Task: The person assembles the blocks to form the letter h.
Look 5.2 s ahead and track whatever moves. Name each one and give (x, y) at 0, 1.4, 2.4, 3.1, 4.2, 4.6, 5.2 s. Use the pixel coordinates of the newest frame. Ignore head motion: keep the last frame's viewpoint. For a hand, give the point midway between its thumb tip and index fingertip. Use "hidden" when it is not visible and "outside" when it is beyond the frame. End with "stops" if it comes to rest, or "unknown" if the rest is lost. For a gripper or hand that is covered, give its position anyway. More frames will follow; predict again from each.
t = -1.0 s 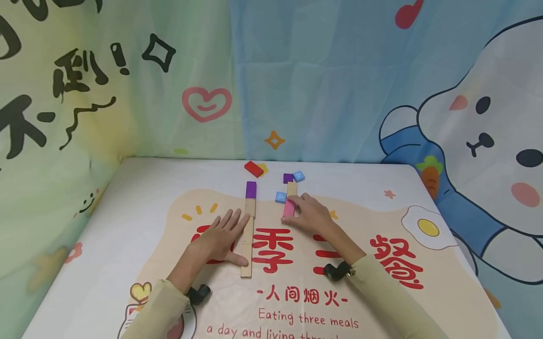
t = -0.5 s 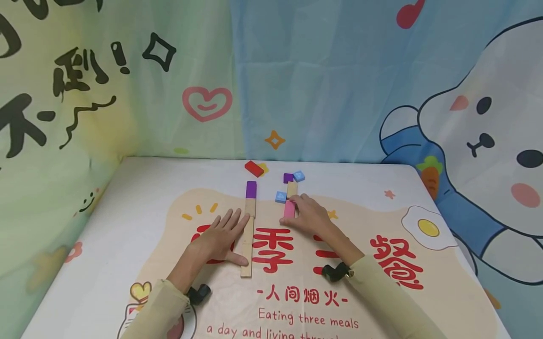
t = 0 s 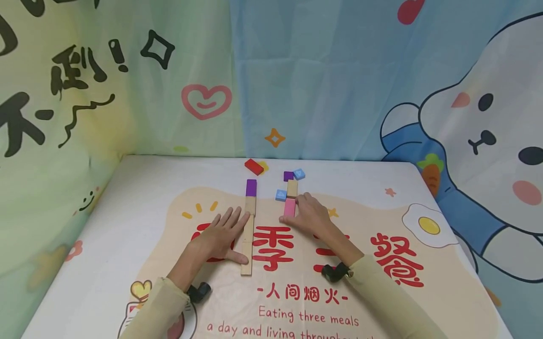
pink rectangular block: (289, 207) (270, 207) (265, 207) (267, 201) (266, 207) stops
right hand: (294, 209) (276, 212) (271, 208) stops

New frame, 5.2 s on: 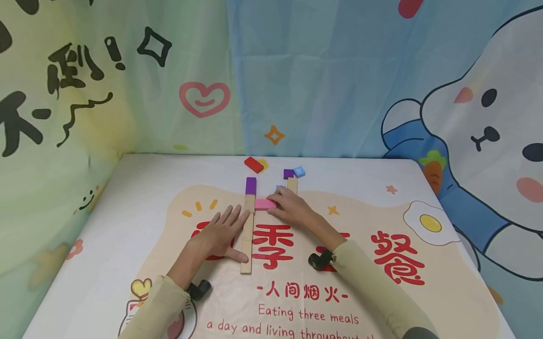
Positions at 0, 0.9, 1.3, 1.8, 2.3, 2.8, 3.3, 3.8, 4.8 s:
light blue square block: (299, 171) (299, 171) (299, 171) (299, 171) (300, 172) (300, 172) (301, 174) (299, 176) (283, 203)
right hand: (274, 205) (291, 192) (295, 187) (307, 172) (305, 170) (306, 171) (308, 173) (307, 178) (290, 203)

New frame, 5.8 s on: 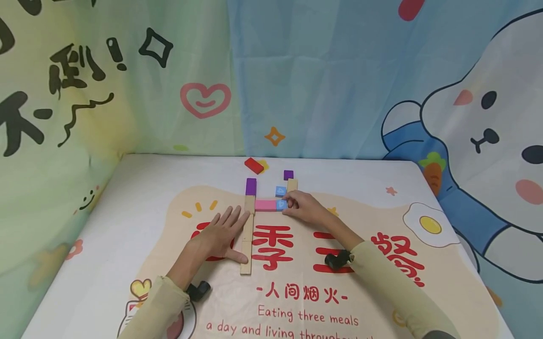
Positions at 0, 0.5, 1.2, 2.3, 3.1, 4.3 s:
right hand: (288, 206) (288, 206) (287, 203) (289, 187) (286, 191) (287, 192)

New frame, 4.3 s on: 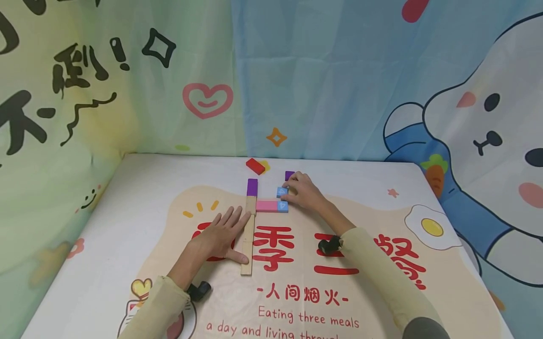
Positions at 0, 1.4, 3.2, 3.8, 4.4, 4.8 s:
light blue square block: (283, 192) (286, 192) (295, 203) stops
right hand: (288, 193) (291, 191) (301, 203) stops

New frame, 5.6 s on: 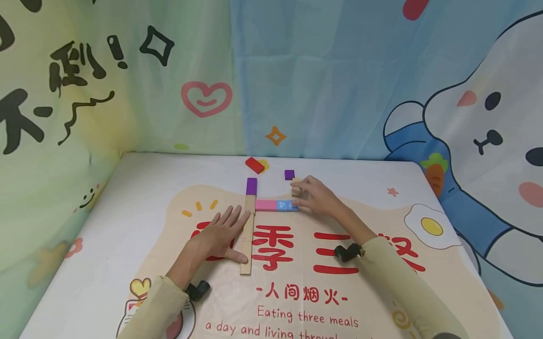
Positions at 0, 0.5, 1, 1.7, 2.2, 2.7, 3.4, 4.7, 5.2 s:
small purple square block: (289, 174) (289, 174) (289, 174) (289, 174) (287, 174) (285, 174) (295, 217) stops
right hand: (297, 194) (297, 180) (294, 174) (296, 175) (295, 174) (293, 175) (302, 217) stops

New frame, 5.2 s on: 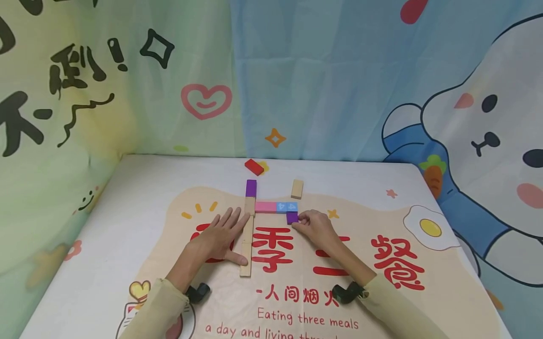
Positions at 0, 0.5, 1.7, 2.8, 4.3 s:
natural wood rectangular block: (297, 189) (297, 189) (297, 189) (298, 189) (298, 232)
right hand: (301, 221) (300, 221) (300, 224) (305, 189) (305, 233)

